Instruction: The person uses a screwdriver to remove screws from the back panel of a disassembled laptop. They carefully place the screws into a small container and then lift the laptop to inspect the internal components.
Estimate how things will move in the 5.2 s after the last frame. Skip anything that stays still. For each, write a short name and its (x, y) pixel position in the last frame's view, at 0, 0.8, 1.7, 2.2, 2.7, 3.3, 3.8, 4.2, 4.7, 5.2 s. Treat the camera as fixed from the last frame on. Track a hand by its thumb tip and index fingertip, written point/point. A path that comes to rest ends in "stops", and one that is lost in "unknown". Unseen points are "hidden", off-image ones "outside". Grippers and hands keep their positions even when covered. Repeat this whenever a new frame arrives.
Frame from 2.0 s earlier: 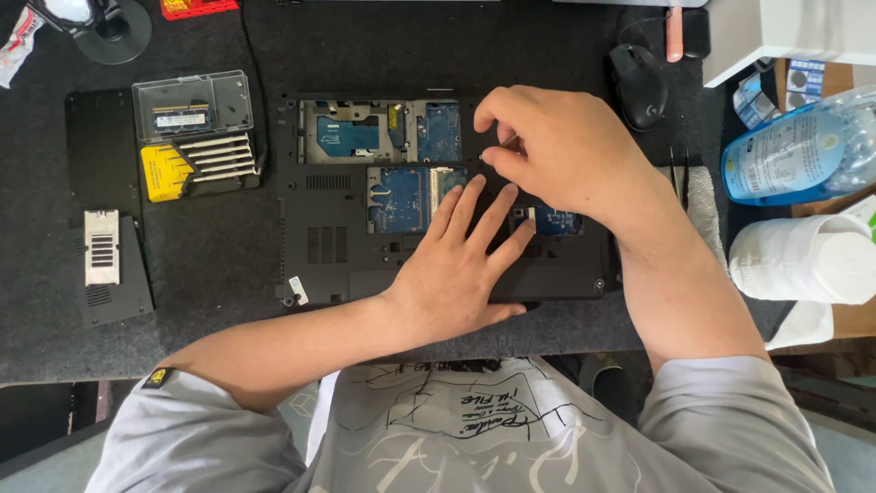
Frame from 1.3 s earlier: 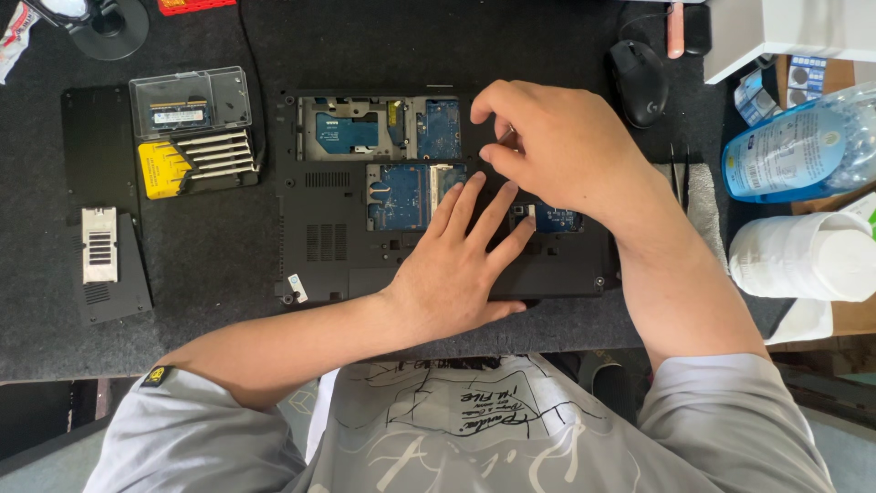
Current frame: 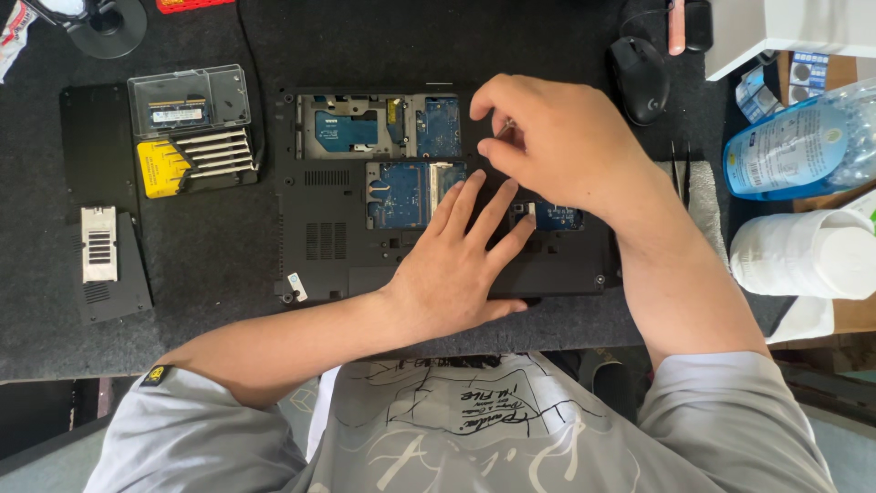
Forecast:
silver precision screwdriver: (508, 127) (476, 243) (415, 246) (412, 250) (414, 251) (418, 254) hidden hidden hidden hidden
black tweezers: (682, 177) (682, 177) (682, 177) (687, 181) (547, 222) (534, 114) (533, 103) stops
left hand: (526, 309)/(532, 218) (459, 214)/(467, 233) (428, 212)/(402, 231) (428, 203)/(401, 228) (494, 280)/(501, 238) (485, 186)/(465, 175) (482, 243)/(481, 179) stops
right hand: (488, 142)/(480, 116) (459, 257)/(455, 247) (696, 229)/(700, 218) (687, 221)/(710, 195) (598, 213)/(616, 196) (470, 146)/(476, 154) (487, 119)/(494, 126) (494, 96)/(502, 112) (491, 101)/(499, 116) (490, 104)/(501, 119)

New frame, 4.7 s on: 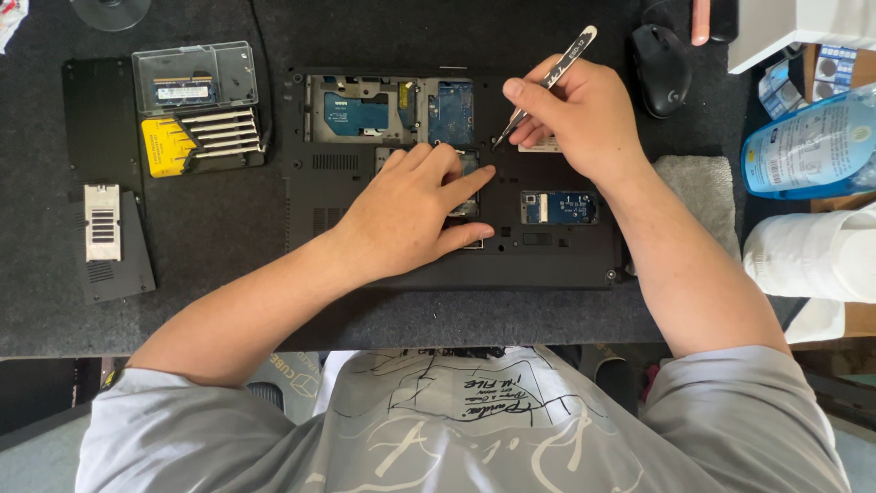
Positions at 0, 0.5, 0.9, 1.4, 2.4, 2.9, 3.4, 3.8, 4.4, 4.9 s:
black tweezers: (546, 85) (546, 86) (547, 88) (551, 86) (557, 113) (551, 121) (552, 127) (548, 138) (552, 132) (550, 129)
right hand: (504, 87)/(512, 103) (503, 90)/(513, 106) (499, 95)/(510, 111) (507, 86)/(515, 104) (504, 129)/(514, 136) (500, 131)/(512, 135) (503, 142)/(511, 143) (499, 155)/(509, 151) (501, 138)/(514, 143) (500, 137)/(514, 140)

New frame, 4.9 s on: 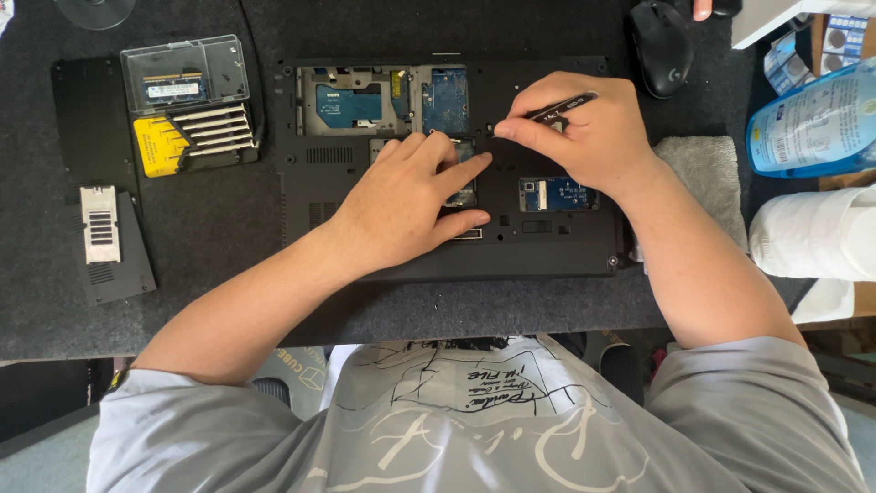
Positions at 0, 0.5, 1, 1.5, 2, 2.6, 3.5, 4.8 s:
black tweezers: (546, 112) (543, 117) (549, 107) (555, 81) (547, 75) (544, 66) (548, 76) (554, 69)
left hand: (483, 218)/(488, 156) (482, 218)/(487, 156) (483, 218)/(488, 156) (483, 217)/(488, 156) (484, 217)/(489, 155) (485, 215)/(490, 155) (485, 215)/(490, 155) (463, 257)/(445, 229)
right hand: (496, 123)/(510, 126) (493, 127)/(509, 130) (499, 113)/(513, 116) (509, 85)/(519, 98) (503, 84)/(511, 99) (500, 74)/(510, 90) (505, 74)/(514, 95) (513, 65)/(524, 80)

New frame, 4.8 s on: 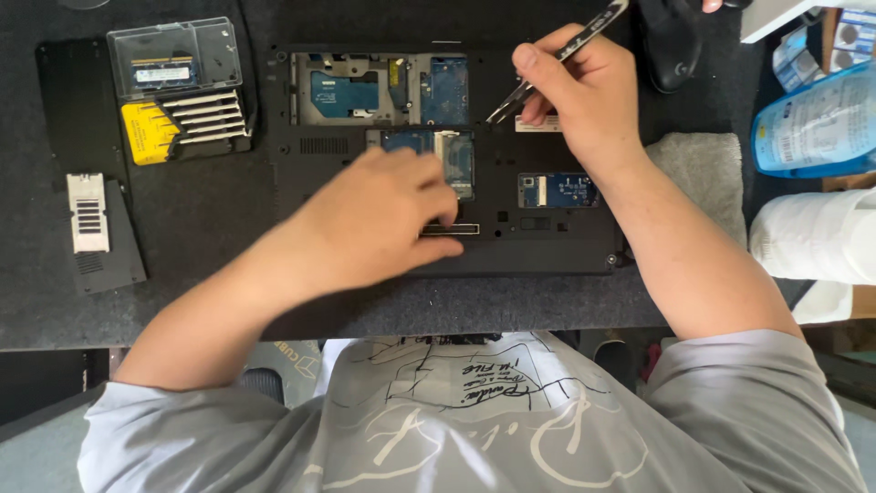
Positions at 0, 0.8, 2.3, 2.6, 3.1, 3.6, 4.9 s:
silver precision screwdriver: hidden (426, 159) (445, 102) (447, 102) (444, 105) (437, 107) (404, 163)
black tweezers: (558, 59) (566, 53) (550, 70) (550, 71) (551, 77) (550, 105) (530, 170)
left hand: (459, 252)/(442, 222) (434, 169)/(437, 169) (460, 118)/(466, 110) (462, 121)/(467, 112) (459, 122)/(464, 113) (455, 122)/(452, 109) (403, 173)/(399, 148)
right hand: (516, 54)/(527, 70) (529, 47)/(529, 61) (505, 67)/(516, 87) (504, 66)/(514, 87) (503, 77)/(513, 93) (497, 111)/(513, 119) (496, 153)/(513, 158)

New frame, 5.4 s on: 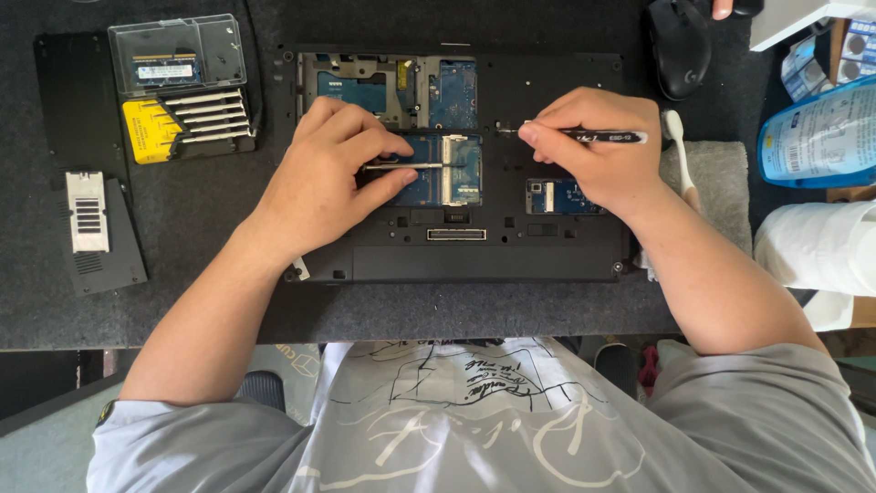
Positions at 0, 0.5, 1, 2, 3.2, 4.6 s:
silver precision screwdriver: (411, 166) (411, 165) (411, 165) (411, 165) (430, 129) (530, 103)
black tweezers: (572, 134) (463, 56) (227, 13) (666, 66) (661, 133) (640, 128)
left hand: (412, 176)/(408, 152) (519, 401)/(496, 385) (499, 371)/(484, 377) outside (425, 155)/(418, 149) (492, 365)/(491, 369)
right hand: (524, 123)/(530, 141) (382, 60)/(406, 84) (192, 31)/(220, 47) (635, 50)/(633, 61) (623, 188)/(643, 94) (507, 96)/(507, 116)

